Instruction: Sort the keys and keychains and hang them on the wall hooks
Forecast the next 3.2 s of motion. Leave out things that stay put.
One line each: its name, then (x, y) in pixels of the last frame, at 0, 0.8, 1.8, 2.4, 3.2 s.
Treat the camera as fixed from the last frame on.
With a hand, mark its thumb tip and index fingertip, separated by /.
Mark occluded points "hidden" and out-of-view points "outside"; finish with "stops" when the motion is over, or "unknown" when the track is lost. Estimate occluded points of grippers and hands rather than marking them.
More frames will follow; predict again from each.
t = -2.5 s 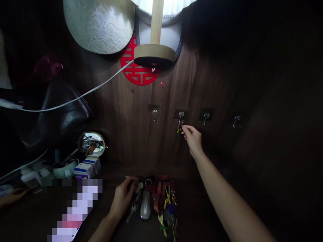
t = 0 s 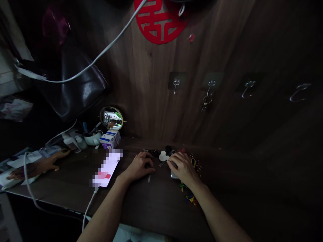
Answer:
dark keychain with metal ring and keys: (150, 153) (141, 156) (143, 158) (156, 159) (156, 157)
left hand: (154, 170)/(153, 168) (138, 151)/(140, 149) (140, 150)/(141, 151) (156, 152)/(154, 156) (154, 151)/(153, 153)
right hand: (169, 160)/(168, 164) (167, 162)/(168, 167) (166, 162)/(167, 166) (163, 161)/(160, 158) (167, 160)/(164, 155)

